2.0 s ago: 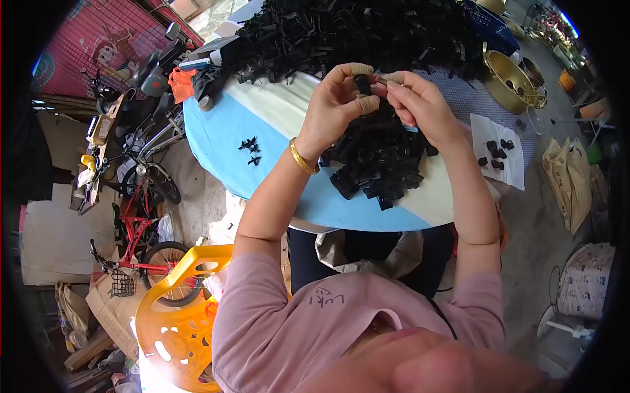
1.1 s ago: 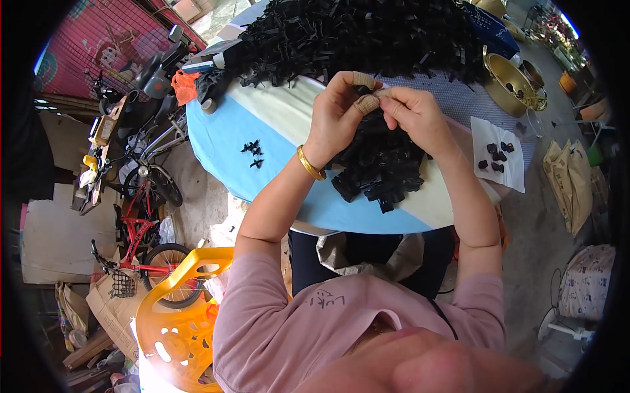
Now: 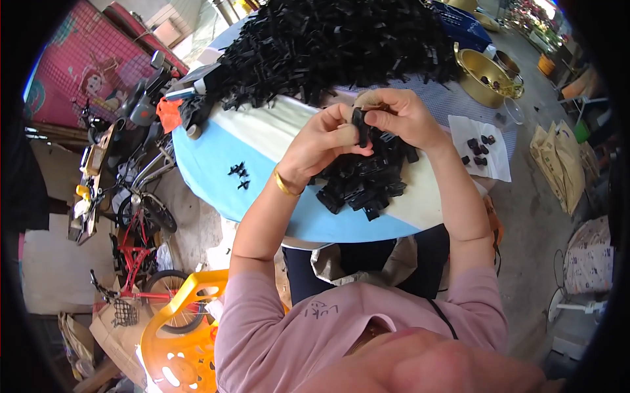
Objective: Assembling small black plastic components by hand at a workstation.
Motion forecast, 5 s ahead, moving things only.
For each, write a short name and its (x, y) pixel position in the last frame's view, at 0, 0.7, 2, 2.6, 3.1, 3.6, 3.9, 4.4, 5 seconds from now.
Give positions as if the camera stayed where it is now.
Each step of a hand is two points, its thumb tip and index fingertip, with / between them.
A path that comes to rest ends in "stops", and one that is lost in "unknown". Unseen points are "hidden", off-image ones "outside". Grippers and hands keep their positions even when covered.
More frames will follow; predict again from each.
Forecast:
small trimming knife with light blue handle: (375, 107) (355, 108) (406, 107) (357, 125) (349, 113) (351, 113) (352, 112) (388, 133) (354, 108)
small black plastic part: (360, 126) (343, 105) hidden hidden hidden hidden hidden hidden hidden
small black plastic part: hidden hidden hidden (337, 112) (335, 107) (334, 111) (337, 111) (364, 120) (343, 102)
left hand: (354, 129)/(358, 122) (350, 117)/(343, 98) (349, 111)/(339, 85) (354, 133)/(346, 89) (351, 123)/(342, 96) (351, 122)/(344, 104) (356, 117)/(342, 96) (350, 150)/(353, 99) (347, 115)/(342, 104)
right hand: (366, 117)/(354, 109) (360, 109)/(356, 112) (386, 72)/(390, 71) (364, 128)/(355, 120) (355, 114)/(346, 113) (355, 115)/(347, 120) (356, 112)/(349, 112) (372, 110)/(363, 105) (364, 107)/(359, 111)

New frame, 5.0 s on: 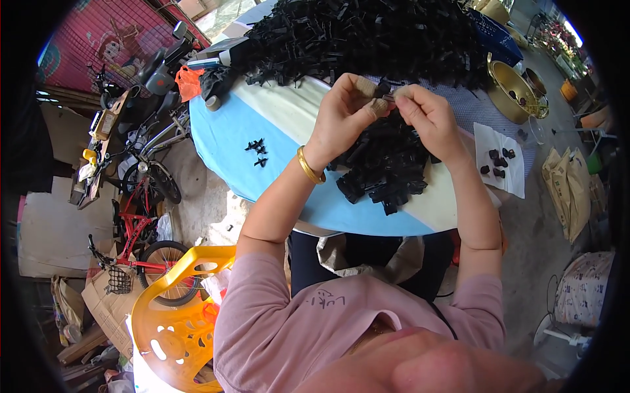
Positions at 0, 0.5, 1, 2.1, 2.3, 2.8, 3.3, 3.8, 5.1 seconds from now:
small trimming knife with light blue handle: (391, 98) (394, 102) (407, 101) (386, 94) (388, 97) (390, 102) (400, 90) (407, 105) (417, 83)
small black plastic part: hidden hidden hidden (370, 92) (373, 94) (370, 105) (389, 96) (392, 118) hidden
left hand: (384, 105)/(379, 92) (383, 112)/(381, 96) (398, 150)/(400, 124) (379, 103)/(380, 75) (383, 106)/(386, 78) (384, 108)/(387, 89) (391, 117)/(391, 71) (387, 123)/(384, 117) (402, 151)/(406, 128)
right hand: (401, 99)/(395, 102) (396, 107)/(394, 116) (405, 109)/(410, 100) (398, 95)/(385, 92) (395, 99)/(385, 97) (390, 102)/(382, 102) (398, 99)/(399, 90) (400, 111)/(390, 100) (409, 89)/(420, 85)

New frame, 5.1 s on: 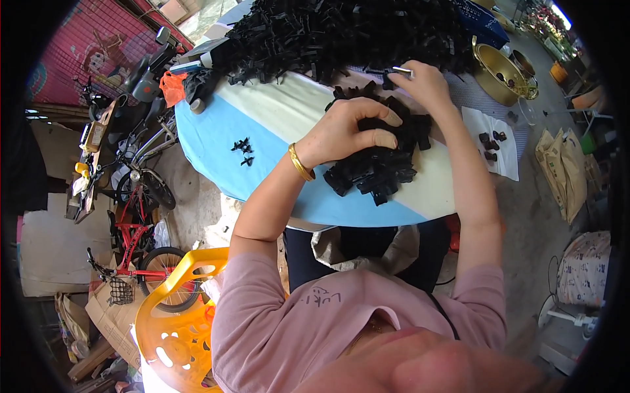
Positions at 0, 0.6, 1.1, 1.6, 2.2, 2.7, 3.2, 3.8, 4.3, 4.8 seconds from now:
small trimming knife with light blue handle: (403, 71) (403, 107) (371, 107) (368, 87) (371, 89) (383, 93) (383, 86) (372, 90) (433, 55) (424, 64)
small black plastic part: (386, 77) (371, 69) (357, 102) (360, 79) (363, 87) (343, 82) (364, 90) (357, 88) hidden hidden
left hand: (389, 140)/(392, 116) (341, 71)/(355, 68) (347, 82)/(376, 91) (361, 91)/(360, 72) (365, 95)/(359, 81) (334, 72)/(353, 59) (376, 109)/(373, 73) (369, 98)/(367, 75) (392, 127)/(398, 100) (400, 139)/(401, 116)
right hand: (394, 77)/(406, 72) (384, 82)/(383, 71) (378, 108)/(375, 94) (377, 86)/(372, 88) (375, 91)/(370, 95) (375, 95)/(377, 88) (370, 89)/(378, 86) (375, 93)/(367, 94) (424, 58)/(431, 52) (413, 66)/(424, 64)

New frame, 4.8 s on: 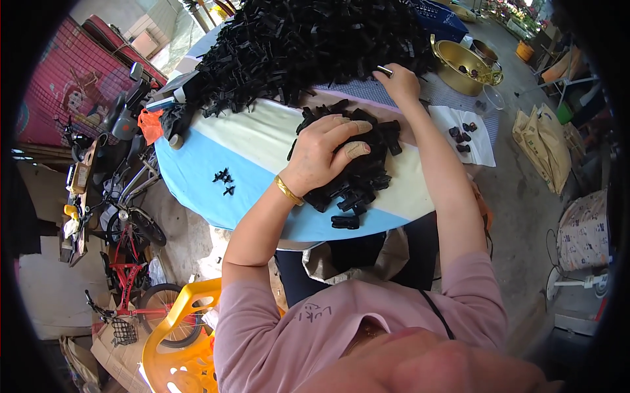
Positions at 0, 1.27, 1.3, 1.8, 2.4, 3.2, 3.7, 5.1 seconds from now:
small trimming knife with light blue handle: (385, 71) (344, 119) (346, 116) (331, 110) (336, 117) (340, 103) (376, 129) (335, 106)
small black plastic part: hidden (330, 125) (331, 121) (315, 105) (320, 111) (320, 104) (315, 107) (324, 102)
left hand: (366, 149)/(364, 127) (331, 142)/(333, 93) (331, 141)/(332, 91) (328, 120)/(319, 92) (333, 123)/(324, 98) (333, 114)/(319, 89) (335, 114)/(324, 93) (329, 113)/(326, 95)
right hand: (375, 75)/(385, 71) (341, 124)/(327, 117) (341, 123)/(327, 115) (336, 111)/(328, 111) (342, 117)/(336, 116) (347, 105)/(336, 104) (350, 100)/(343, 98) (344, 103)/(341, 106)

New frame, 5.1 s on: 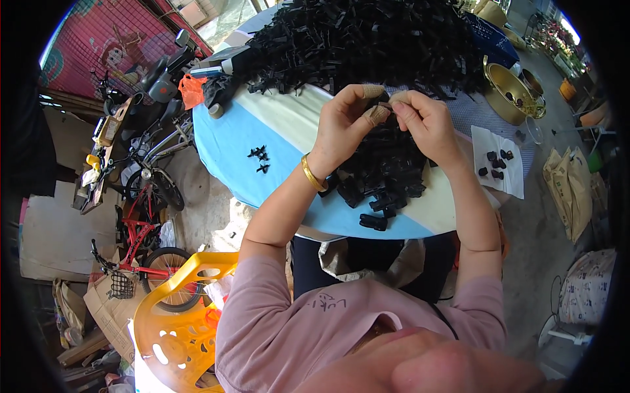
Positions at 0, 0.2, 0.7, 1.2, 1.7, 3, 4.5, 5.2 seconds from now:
small trimming knife with light blue handle: (388, 106) (386, 109) (425, 89) (393, 94) (381, 99) (405, 107) (449, 105) (392, 98)
small black plastic part: hidden hidden hidden (373, 87) (369, 94) (387, 121) hidden hidden
small black plastic part: hidden hidden hidden (453, 112) (453, 112) hidden (446, 105) (366, 92)
left hand: (381, 112)/(380, 94) (380, 113)/(378, 98) (401, 161)/(406, 140) (390, 124)/(371, 68) (383, 107)/(377, 80) (378, 135)/(386, 102) (397, 140)/(397, 124) (367, 107)/(372, 81)
right hand: (397, 105)/(393, 108) (393, 109)/(391, 113) (420, 94)/(428, 88) (382, 99)/(381, 100) (389, 100)/(380, 95) (395, 116)/(391, 111) (448, 108)/(457, 100) (388, 116)/(381, 99)

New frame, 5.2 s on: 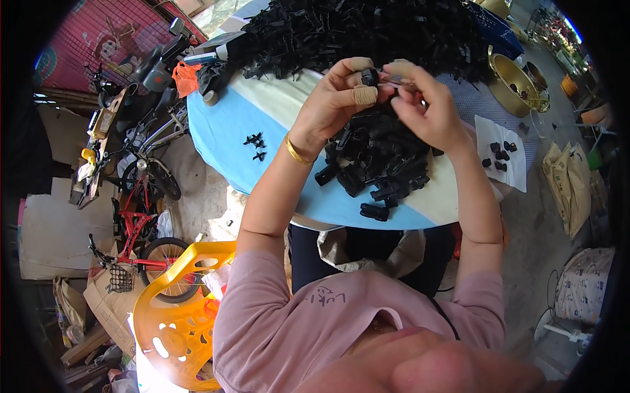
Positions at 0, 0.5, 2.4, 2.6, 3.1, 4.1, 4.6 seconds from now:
small trimming knife with light blue handle: (397, 84) (385, 91) (408, 98) (405, 98) (399, 86) (442, 109) (423, 69)
small black plastic part: (369, 77) (373, 86) (395, 117) (395, 115) (382, 83) hidden hidden
left hand: (370, 92)/(376, 66) (386, 101)/(373, 72) (393, 125)/(400, 114) (396, 124)/(401, 113) (388, 99)/(378, 82) (391, 104)/(385, 84) (406, 125)/(401, 112)
right hand: (392, 103)/(385, 85) (393, 94)/(383, 92) (406, 108)/(397, 100) (404, 110)/(395, 105) (410, 85)/(403, 85) (429, 67)/(427, 66) (419, 72)/(426, 63)

